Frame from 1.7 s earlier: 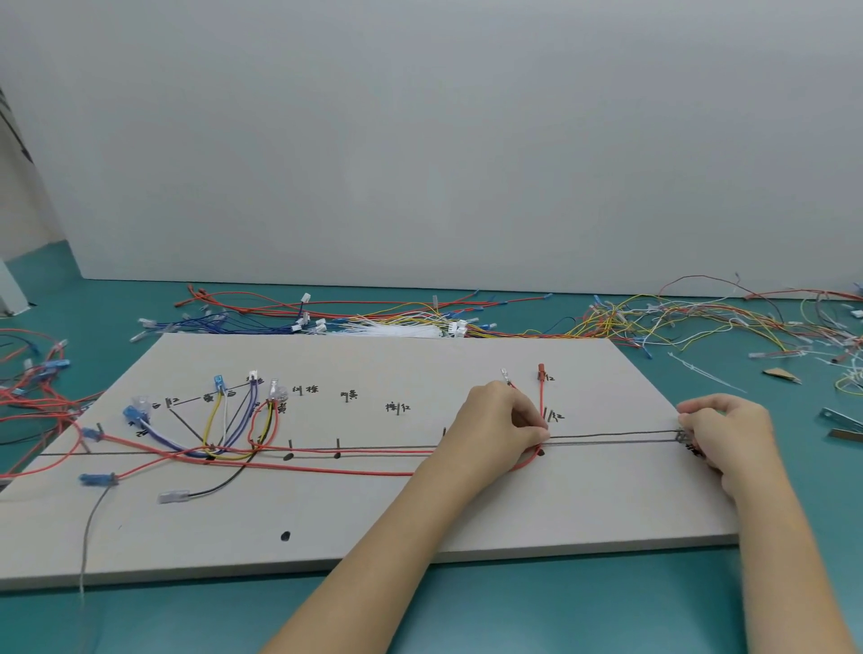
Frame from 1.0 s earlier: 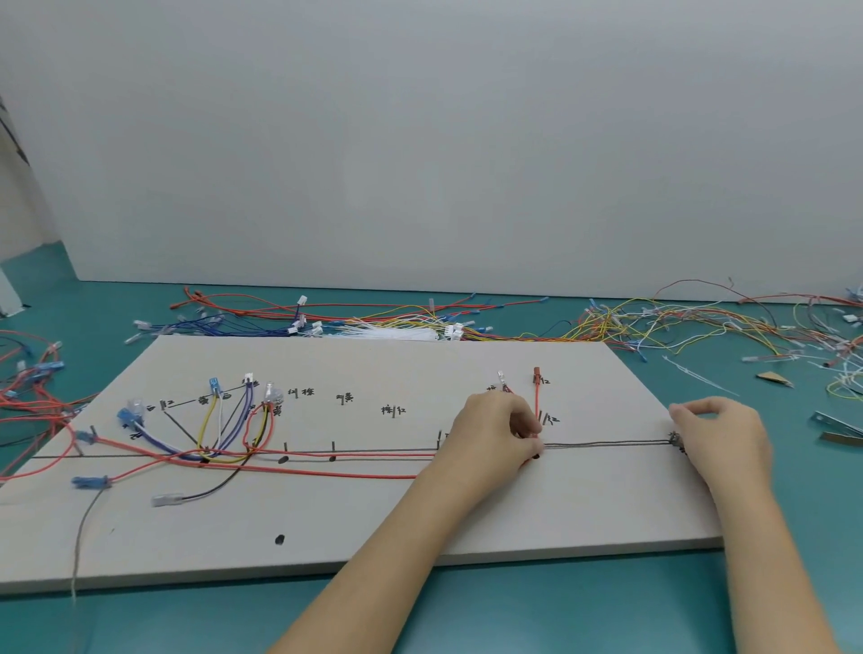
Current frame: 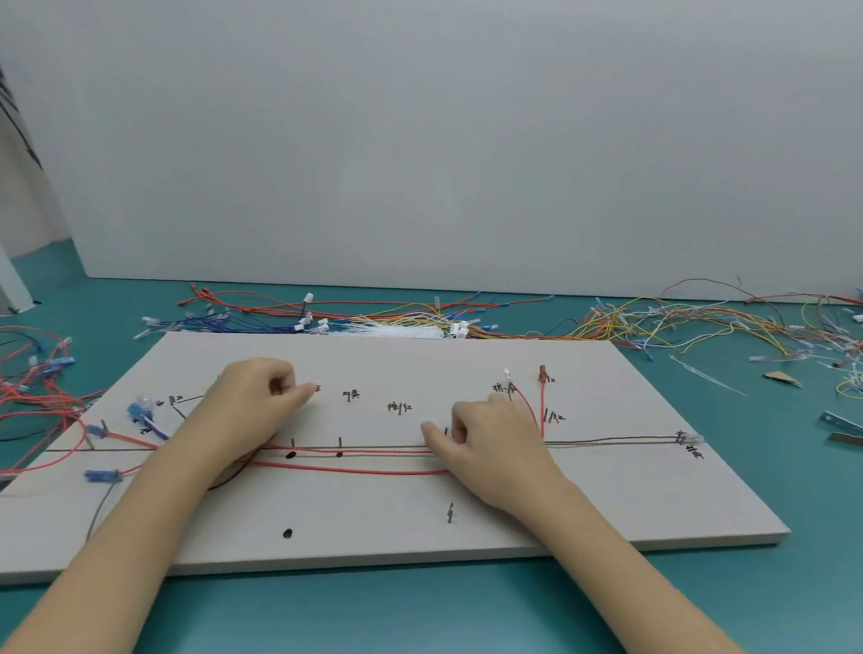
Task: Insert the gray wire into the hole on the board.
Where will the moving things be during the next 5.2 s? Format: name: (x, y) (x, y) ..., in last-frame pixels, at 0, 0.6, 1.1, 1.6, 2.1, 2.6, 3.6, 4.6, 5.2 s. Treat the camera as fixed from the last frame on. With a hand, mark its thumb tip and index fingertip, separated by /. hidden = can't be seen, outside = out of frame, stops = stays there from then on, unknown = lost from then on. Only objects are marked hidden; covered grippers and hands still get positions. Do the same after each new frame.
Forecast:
white wiring layout board: (390, 444) (390, 444) (390, 444) (401, 447) (465, 460) (495, 463) (501, 463) (520, 468) (522, 466)
gray-brown wire with blue connector: (98, 507) (98, 507) (98, 507) (98, 507) (98, 507) (98, 507) (98, 507) (98, 507) (259, 549)
left hand: (311, 381)/(280, 401) (279, 372)/(255, 398) (289, 392)/(270, 402) (300, 396)/(281, 403) (355, 410)/(354, 415) (381, 405)/(379, 412) (245, 399)/(229, 395) (250, 395)/(244, 390) (299, 508)/(296, 511)
right hand: (428, 418)/(464, 442) (438, 411)/(454, 437) (448, 421)/(460, 447) (450, 423)/(458, 448) (528, 433)/(548, 452) (556, 440)/(582, 457) (559, 437)/(586, 459) (577, 439)/(607, 461) (582, 422)/(598, 449)

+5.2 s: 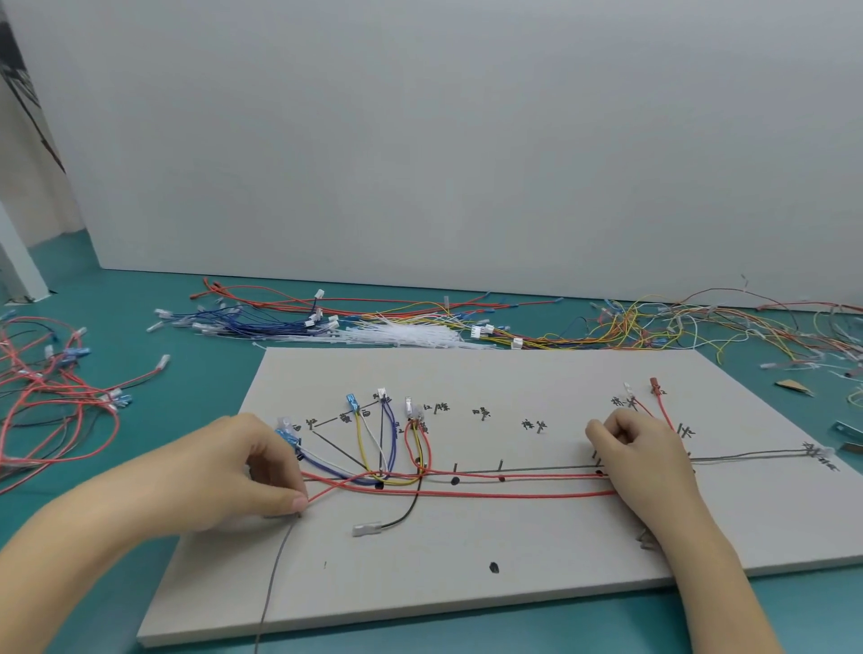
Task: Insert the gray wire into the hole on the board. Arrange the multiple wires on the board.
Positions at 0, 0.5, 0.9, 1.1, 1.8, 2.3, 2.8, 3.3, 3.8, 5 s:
gray-brown wire with blue connector: (282, 542) (289, 544) (315, 542) (324, 540) (323, 520) (317, 524) (314, 526) (284, 488) stops
multicolor wire harness with white plug: hidden hidden hidden hidden (547, 343) (571, 343) (569, 344) (562, 281) (460, 354) (509, 360)
left hand: (313, 503)/(311, 506) (299, 526)/(306, 511) (307, 524)/(309, 509) (309, 519)/(304, 508) (293, 491)/(293, 479) (297, 492)/(296, 482) (293, 493)/(292, 483) (323, 407)/(326, 414) (455, 388)/(458, 349) (445, 349)/(472, 363)
right hand: (594, 425)/(610, 453) (583, 443)/(586, 436) (588, 443)/(582, 444) (589, 444)/(582, 451) (571, 443)/(572, 447) (512, 343)/(516, 341) (523, 336)/(523, 334) (536, 265)/(542, 261) (423, 346)/(426, 334) (612, 364)/(601, 333)

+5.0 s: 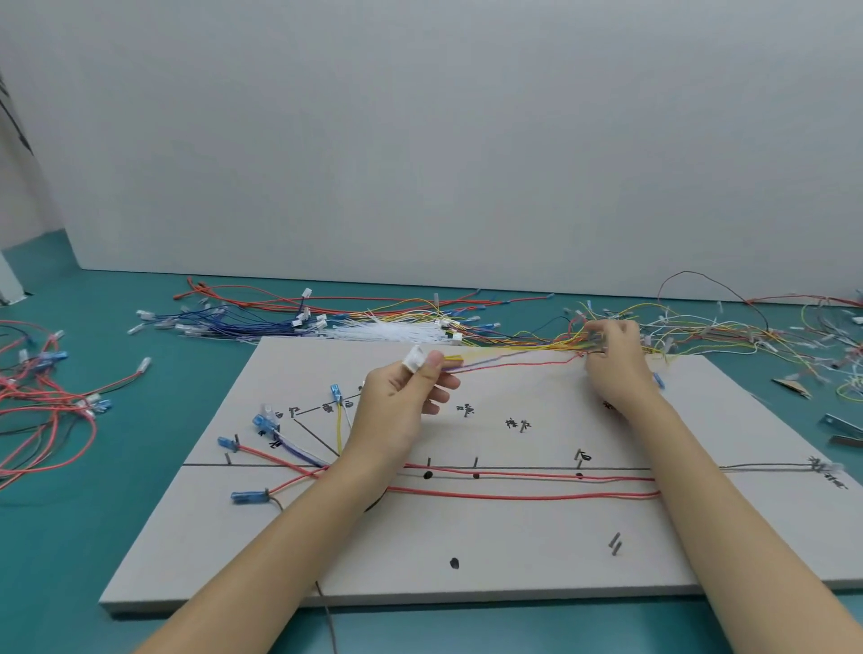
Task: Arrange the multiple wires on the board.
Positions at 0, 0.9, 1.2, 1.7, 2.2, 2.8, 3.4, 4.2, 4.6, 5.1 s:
multicolor wire harness with white plug: (499, 356) (502, 362) (474, 365) (472, 371) (493, 387) (498, 388) (476, 382) (471, 388) (475, 390) (491, 403)
left hand: (433, 347)/(460, 360) (406, 338)/(440, 355) (413, 344)/(446, 357) (408, 350)/(434, 361) (413, 352)/(426, 362) (420, 359)/(433, 377) (555, 408)/(548, 402) (557, 399)/(558, 389) (546, 391)/(556, 384) (530, 377)/(531, 388)
right hand: (602, 359)/(591, 328) (623, 297)/(607, 302) (489, 363)/(485, 358) (475, 409)/(455, 397) (655, 403)/(664, 409) (567, 365)/(563, 368) (540, 387)/(528, 373) (573, 395)/(563, 401) (620, 375)/(609, 345) (583, 388)/(584, 371)

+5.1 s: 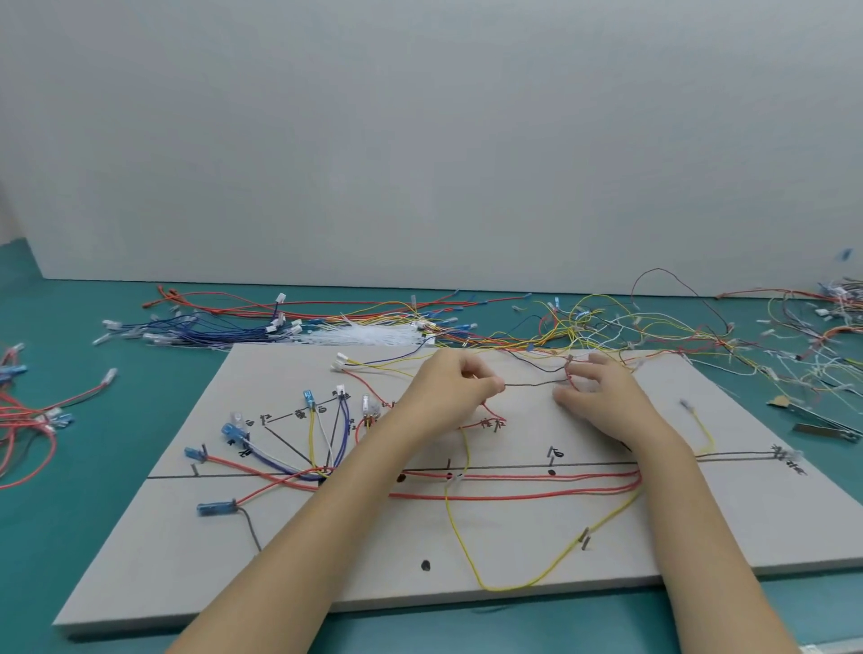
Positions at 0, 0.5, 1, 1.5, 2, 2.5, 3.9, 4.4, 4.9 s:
multicolor wire harness with white plug: (465, 405) (459, 410) (410, 402) (346, 405) (356, 418) (362, 406) (417, 364) (454, 451) (461, 458)
left hand: (502, 378)/(504, 389) (469, 386)/(471, 398) (393, 330)/(384, 341) (296, 312)/(292, 320) (368, 347)/(357, 332) (373, 355)/(380, 339) (414, 304)/(421, 302) (419, 444)/(439, 428) (501, 366)/(508, 375)
right hand: (557, 387)/(559, 370) (578, 391)/(565, 386) (561, 390)/(584, 351) (605, 385)/(598, 359) (616, 381)/(608, 365) (636, 376)/(626, 373) (573, 314)/(539, 331) (542, 347)/(534, 334) (499, 388)/(484, 396)

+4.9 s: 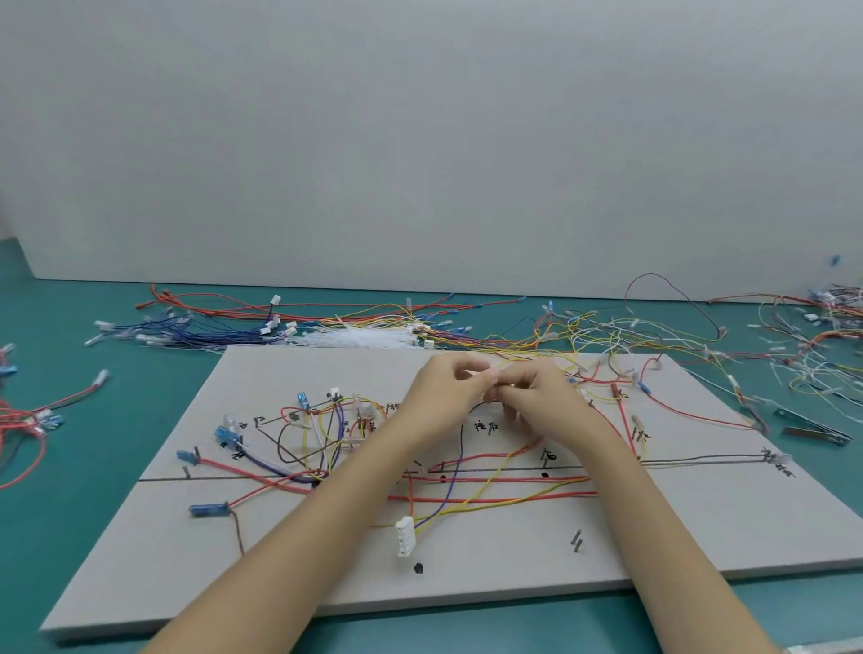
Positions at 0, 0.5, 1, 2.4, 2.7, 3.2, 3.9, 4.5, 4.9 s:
multicolor wire harness with white plug: (456, 461) (460, 453) (460, 454) (458, 468) (448, 461) (414, 441) (423, 464) (417, 403) (264, 387)
left hand: (496, 369)/(503, 378) (481, 357)/(484, 371) (471, 353)/(473, 367) (508, 377)/(500, 388) (482, 344)/(492, 368) (281, 289)/(307, 279) (487, 391)/(474, 371) (388, 282)/(381, 286) (226, 272)/(205, 279)
right hand: (494, 391)/(479, 400) (566, 365)/(547, 357) (538, 362)/(540, 366) (552, 340)/(555, 344) (600, 336)/(596, 340) (605, 338)/(611, 333) (591, 361)/(582, 340) (603, 372)/(597, 346) (608, 368)/(624, 335)

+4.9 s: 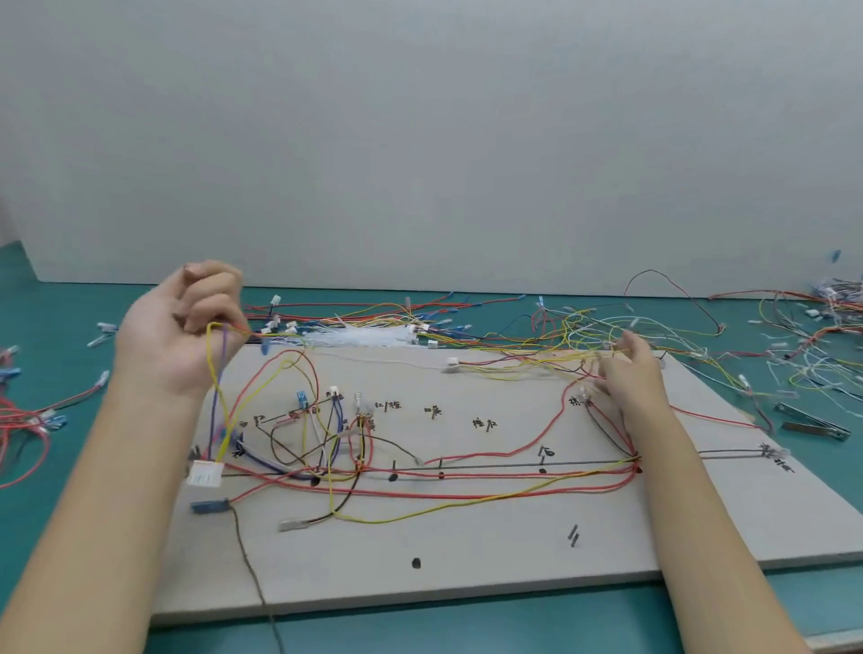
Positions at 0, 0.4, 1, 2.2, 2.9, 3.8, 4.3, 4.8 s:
multicolor wire harness with white plug: (263, 384) (275, 412) (286, 416) (274, 409) (272, 407) (272, 415) stops
tangled bundle of yellow, red and white wires: (583, 342) (578, 344) (575, 344) (577, 340) (579, 342) (562, 327) stops
left hand: (224, 271)/(203, 278) (286, 343)/(261, 355) (288, 364)/(232, 343) (434, 385)/(440, 400) (399, 375)/(407, 381) (428, 523)/(435, 540) (438, 512)/(438, 524) (485, 441)/(487, 423)
right hand: (606, 364)/(622, 331) (587, 366)/(598, 331) (544, 372)/(572, 337) (550, 353)/(545, 360) (578, 363)/(567, 368) (512, 340)/(521, 349) (584, 374)/(602, 373) (568, 387)/(573, 386)

